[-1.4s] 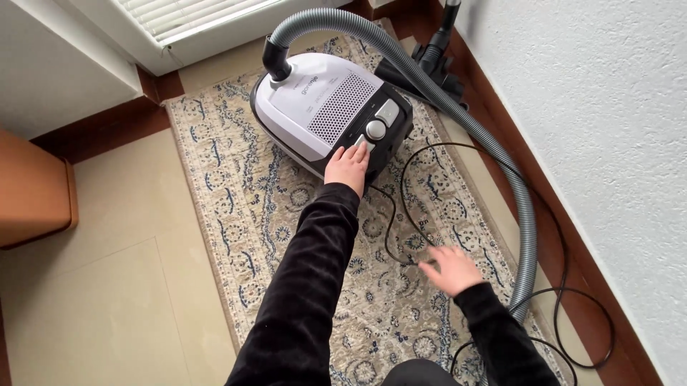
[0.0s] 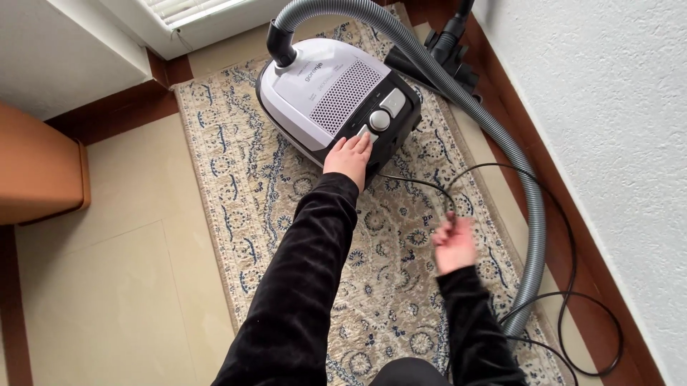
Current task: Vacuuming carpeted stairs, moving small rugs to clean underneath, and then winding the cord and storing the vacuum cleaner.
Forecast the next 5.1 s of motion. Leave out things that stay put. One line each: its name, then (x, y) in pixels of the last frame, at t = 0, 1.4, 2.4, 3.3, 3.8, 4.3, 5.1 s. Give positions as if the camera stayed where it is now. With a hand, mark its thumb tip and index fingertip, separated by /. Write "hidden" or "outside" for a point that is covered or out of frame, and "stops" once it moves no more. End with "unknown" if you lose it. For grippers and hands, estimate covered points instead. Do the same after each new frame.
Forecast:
black power cord: (488, 164) (472, 209) (458, 250) (393, 282) (474, 297) (379, 273) (428, 336)
right hand: (447, 222)/(447, 217) (404, 221)/(406, 219) (407, 241)/(404, 239) (380, 189)/(395, 168) (375, 227)/(361, 214) (391, 192)/(386, 194) (371, 195)/(374, 206)

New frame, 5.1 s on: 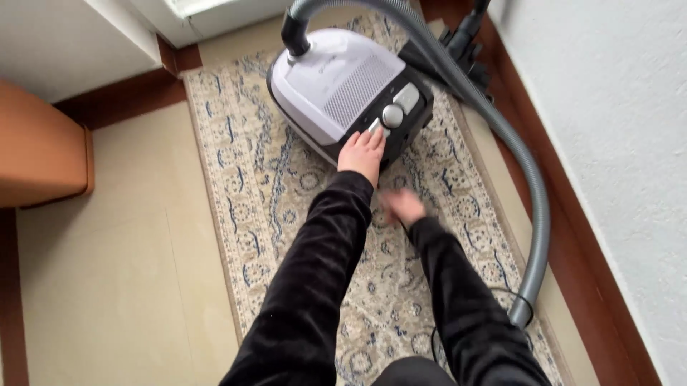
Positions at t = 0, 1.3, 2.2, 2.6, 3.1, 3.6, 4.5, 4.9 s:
white and black canister vacuum cleaner: (348, 94) (351, 94) (358, 93) (362, 94) (360, 91) (358, 84) (361, 92) (356, 92)
black power cord: (435, 338) (467, 272) (425, 198) (411, 184) (405, 168) (396, 159) hidden hidden
left hand: (373, 162)/(383, 137) (372, 161)/(385, 133) (375, 151)/(384, 134) (385, 144)/(388, 134) (381, 147)/(384, 135) (369, 157)/(380, 125) (371, 130)/(328, 115) (365, 131)/(329, 150)
right hand: (381, 194)/(384, 205) (397, 217)/(396, 219) (429, 211)/(423, 212) (404, 206)/(424, 185) (448, 230)/(467, 215) (395, 159)/(403, 157) (436, 159)/(448, 149) (409, 92)/(433, 78)

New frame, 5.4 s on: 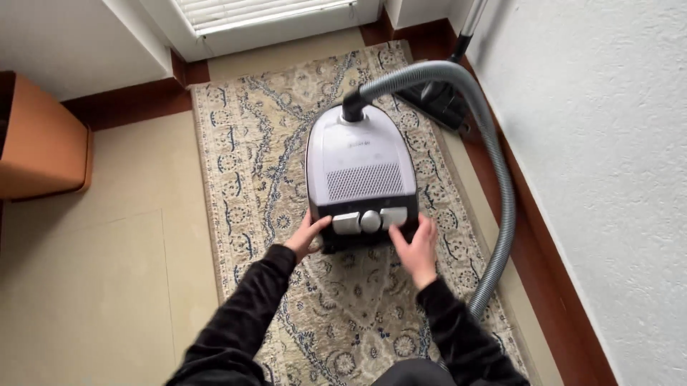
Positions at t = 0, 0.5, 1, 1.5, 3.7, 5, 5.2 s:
white and black canister vacuum cleaner: (361, 175) (356, 233) (352, 251) (371, 289) (405, 150) stops
gray ribbed vacuum hose with black handle: (488, 131) (488, 131) (488, 131) (588, 252) outside hidden hidden
metal vacuum wand with black floor nozzle: (463, 43) (463, 43) (463, 43) (463, 43) (463, 43) outside outside
left hand: (337, 218)/(314, 213) (295, 207)/(291, 222) (314, 165)/(307, 172) (346, 231)/(339, 222) (266, 12)/outside outside outside
right hand: (390, 233)/(416, 220) (356, 192)/(383, 184) (362, 229)/(398, 201) (644, 228)/(566, 194) outside outside unknown

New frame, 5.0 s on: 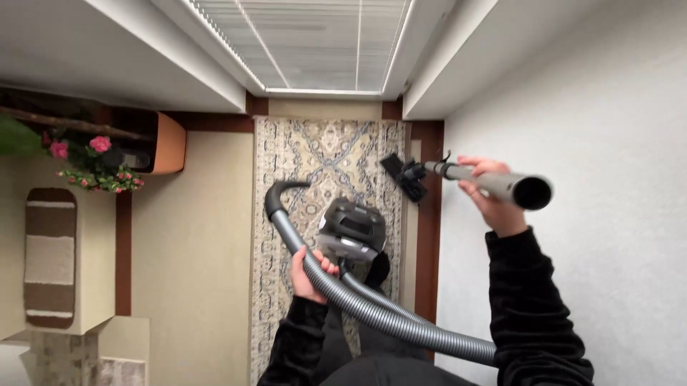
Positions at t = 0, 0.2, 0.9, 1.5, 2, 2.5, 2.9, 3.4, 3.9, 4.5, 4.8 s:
gray ribbed vacuum hose with black handle: (370, 313) (376, 321) (388, 297) (378, 291) (376, 296) (376, 290) (374, 270) (352, 295) outside outside outside
metal vacuum wand with black floor nozzle: (462, 174) (459, 191) (400, 199) (377, 237) (374, 258) (361, 258) (351, 248) (364, 246) (336, 361) (343, 371) (327, 368)
left hand: (306, 247)/(319, 258) (327, 257)/(334, 253) (345, 229)/(350, 223) (344, 247)/(347, 241) (340, 248)/(343, 243) (344, 244)/(346, 240) (351, 233)/(352, 231) (332, 268)/(336, 269) outside (362, 342)/(364, 308) (399, 313)/(400, 299)
right hand: (455, 183)/(471, 177) (473, 178)/(499, 181) (415, 196)/(414, 201) (412, 262)/(410, 271) (413, 293)/(413, 297) (395, 295)/(395, 301) (365, 276)/(367, 283) (354, 251)/(382, 234) outside outside outside

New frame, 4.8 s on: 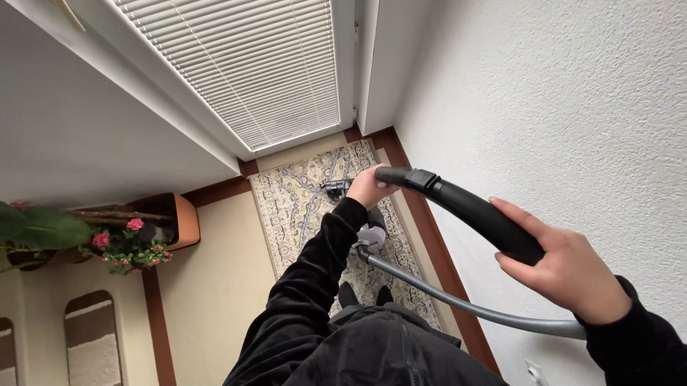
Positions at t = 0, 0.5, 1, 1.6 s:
gray ribbed vacuum hose with black handle: (505, 320) (520, 307) (524, 257) (474, 253)
metal vacuum wand with black floor nozzle: (360, 188) (365, 184) (358, 175) (354, 164)
left hand: (398, 187)/(395, 179) (393, 188)/(394, 179) (385, 180)/(380, 175) (386, 163)/(373, 153)
right hand: (503, 261)/(493, 200) (515, 221)/(469, 165) (477, 142)/(434, 122) (412, 180)/(409, 119)

